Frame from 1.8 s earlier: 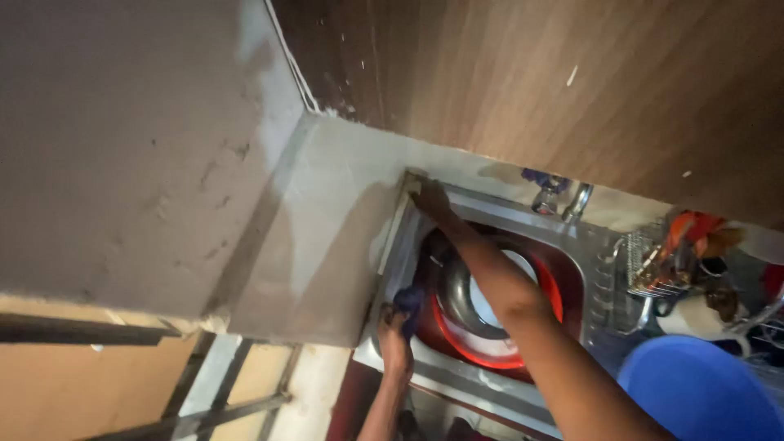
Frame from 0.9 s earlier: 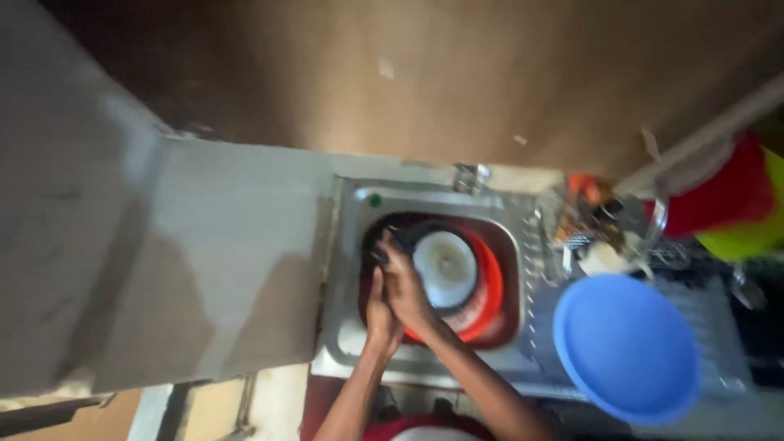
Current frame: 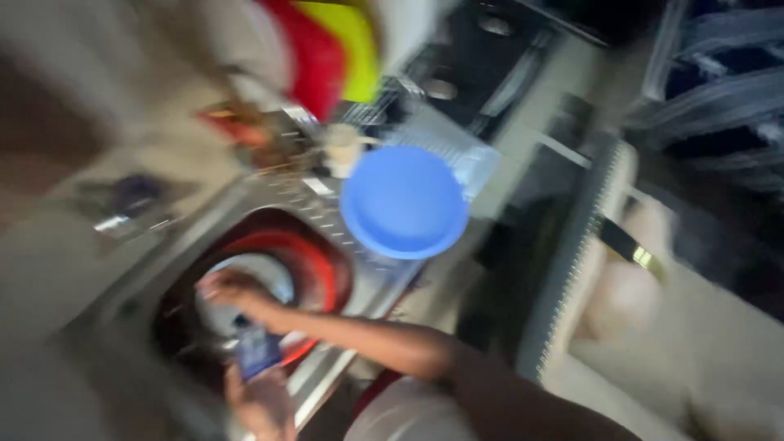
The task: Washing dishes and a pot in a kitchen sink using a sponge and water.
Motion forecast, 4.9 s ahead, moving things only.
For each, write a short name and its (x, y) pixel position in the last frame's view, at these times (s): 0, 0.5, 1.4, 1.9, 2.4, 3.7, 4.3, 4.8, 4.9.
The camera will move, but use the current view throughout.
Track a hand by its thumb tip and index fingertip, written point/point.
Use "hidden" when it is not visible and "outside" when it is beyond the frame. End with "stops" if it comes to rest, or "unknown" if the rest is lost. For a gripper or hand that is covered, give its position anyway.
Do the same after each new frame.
dark cooking pot with silver base: (243, 298) (243, 298) (238, 283) (240, 287) (248, 285) (251, 282) (249, 281) (246, 283) (245, 289)
blue scouring cloth: (256, 349) (267, 405) (263, 238) (226, 274) (213, 267) (201, 278) (222, 257) (207, 277) (213, 243)
small beige soap bar: hidden (185, 293) (58, 323) stops
left hand: (237, 372)/(233, 359) (250, 403)/(251, 388) (216, 314)/(174, 327) (206, 293)/(164, 306) (225, 300)/(189, 296) (229, 303)/(177, 296) stops
right hand: (204, 295)/(198, 291) (174, 285)/(175, 280) (266, 244)/(265, 238) (235, 285)/(234, 276) (221, 274)/(220, 274) (197, 278)/(195, 272) (228, 269)/(226, 270) (211, 276)/(209, 278) (217, 265)/(214, 266)

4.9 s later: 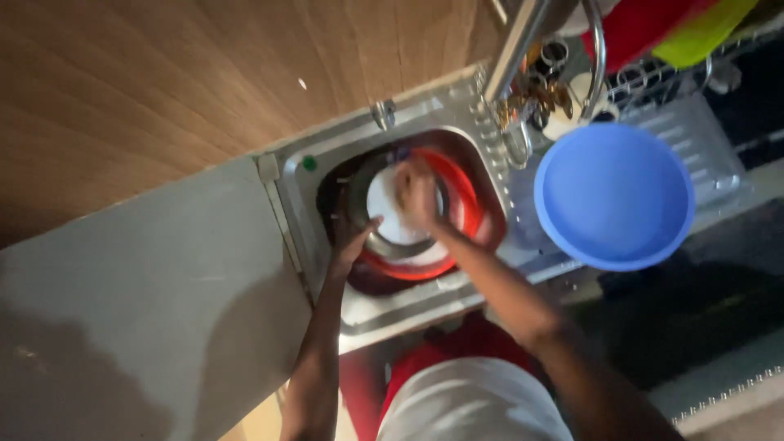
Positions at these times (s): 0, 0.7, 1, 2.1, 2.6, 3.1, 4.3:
blue scouring cloth: (401, 158) (378, 197) (397, 187) (408, 200) (431, 178) (412, 208) (380, 200)
left hand: (383, 215)/(348, 187) (385, 214)/(349, 188) (379, 214)/(341, 183) (377, 190)/(343, 197) (381, 185)/(347, 191) (382, 188)/(349, 190) (366, 191)/(338, 178)
right hand: (394, 180)/(392, 180) (382, 204)/(384, 201) (413, 189)/(401, 196) (408, 215)/(405, 219) (428, 199)/(430, 197) (429, 224)/(419, 209) (396, 208)/(386, 203)

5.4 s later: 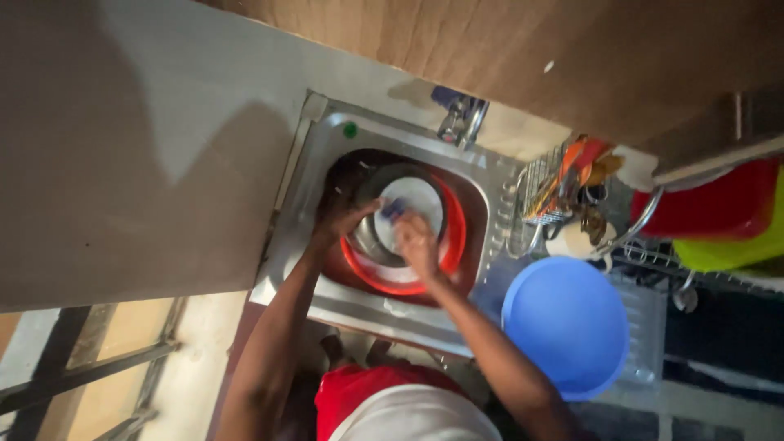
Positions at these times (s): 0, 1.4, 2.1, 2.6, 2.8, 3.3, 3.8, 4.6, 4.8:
blue scouring cloth: (394, 211) (399, 210) (433, 185) (440, 224) (439, 190) (440, 218) (441, 217) (427, 195) (423, 214)
right hand: (401, 221)/(398, 219) (405, 215)/(401, 216) (415, 194)/(416, 189) (431, 233)/(433, 227) (435, 201)/(435, 196) (437, 220)/(436, 215) (435, 224)/(434, 219) (427, 210)/(427, 212) (425, 219)/(424, 220)

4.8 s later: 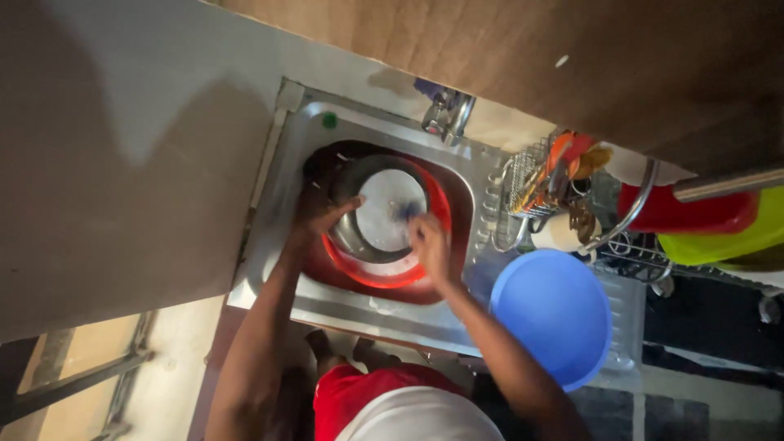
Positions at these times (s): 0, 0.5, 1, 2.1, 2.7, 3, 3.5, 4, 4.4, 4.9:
blue scouring cloth: (408, 213) (403, 202) (397, 213) (417, 229) (381, 181) (387, 177) (380, 221) (371, 201) (400, 163) (393, 164)
right hand: (410, 219)/(409, 219) (394, 216)/(396, 217) (391, 220)/(390, 220) (425, 231)/(412, 232) (378, 189)/(382, 182) (386, 184)/(392, 175) (382, 239)/(383, 225) (373, 206)/(373, 205) (396, 170)/(393, 181) (396, 177)/(382, 177)

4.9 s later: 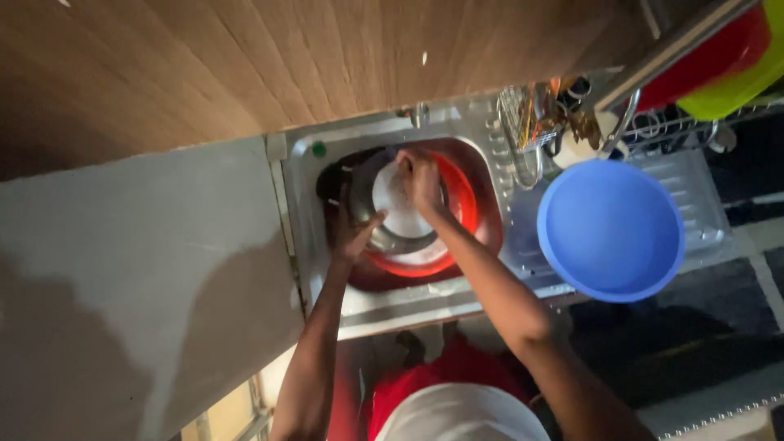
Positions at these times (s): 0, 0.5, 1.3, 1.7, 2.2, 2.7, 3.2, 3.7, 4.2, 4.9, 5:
blue scouring cloth: (396, 156) (399, 152) (402, 191) (409, 188) (410, 186) (414, 174) (406, 204) (438, 196) (448, 224) (449, 237) (446, 234)
left hand: (390, 211)/(351, 187) (386, 211)/(345, 183) (384, 198)/(344, 178) (384, 203)/(350, 181) (383, 198)/(346, 178) (385, 197)/(357, 191) (386, 198)/(355, 178) (389, 203)/(356, 178) (403, 228)/(392, 207) (456, 236)/(449, 239) (449, 243)/(446, 249)
right hand: (404, 166)/(391, 171) (403, 158)/(395, 163) (406, 190)/(403, 188) (402, 199)/(402, 197) (413, 192)/(416, 195) (440, 183)/(423, 194) (420, 219)/(407, 205) (436, 205)/(434, 194) (453, 219)/(455, 215) (452, 231)/(451, 228) (447, 223)/(449, 219)

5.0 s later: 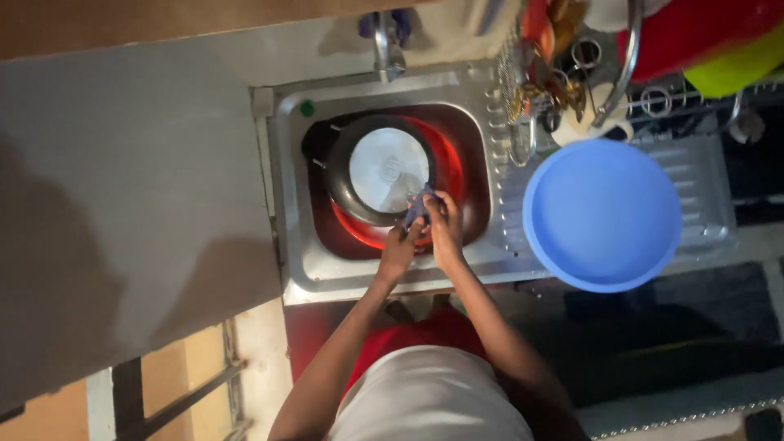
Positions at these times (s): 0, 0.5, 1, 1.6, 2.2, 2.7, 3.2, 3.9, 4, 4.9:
blue scouring cloth: (419, 207) (401, 189) (394, 180) (403, 162) (399, 171) (399, 166) (385, 179) (397, 174) (393, 183) (388, 163)
left hand: (421, 216)/(420, 223) (370, 188)/(328, 183) (360, 163)/(330, 140) (364, 162)/(340, 149) (361, 158)/(335, 139) (354, 158)/(344, 151) (355, 159)/(325, 137) (355, 161)/(323, 137) (354, 161)/(319, 136) (355, 163)/(324, 141)
right hand: (419, 195)/(423, 191) (394, 176)/(398, 168) (392, 188)/(392, 177) (418, 182)/(413, 173) (414, 172)/(401, 169) (396, 185)/(395, 178) (381, 187)/(379, 179) (395, 182)/(394, 174) (390, 184)/(388, 177) (392, 182)/(388, 175)

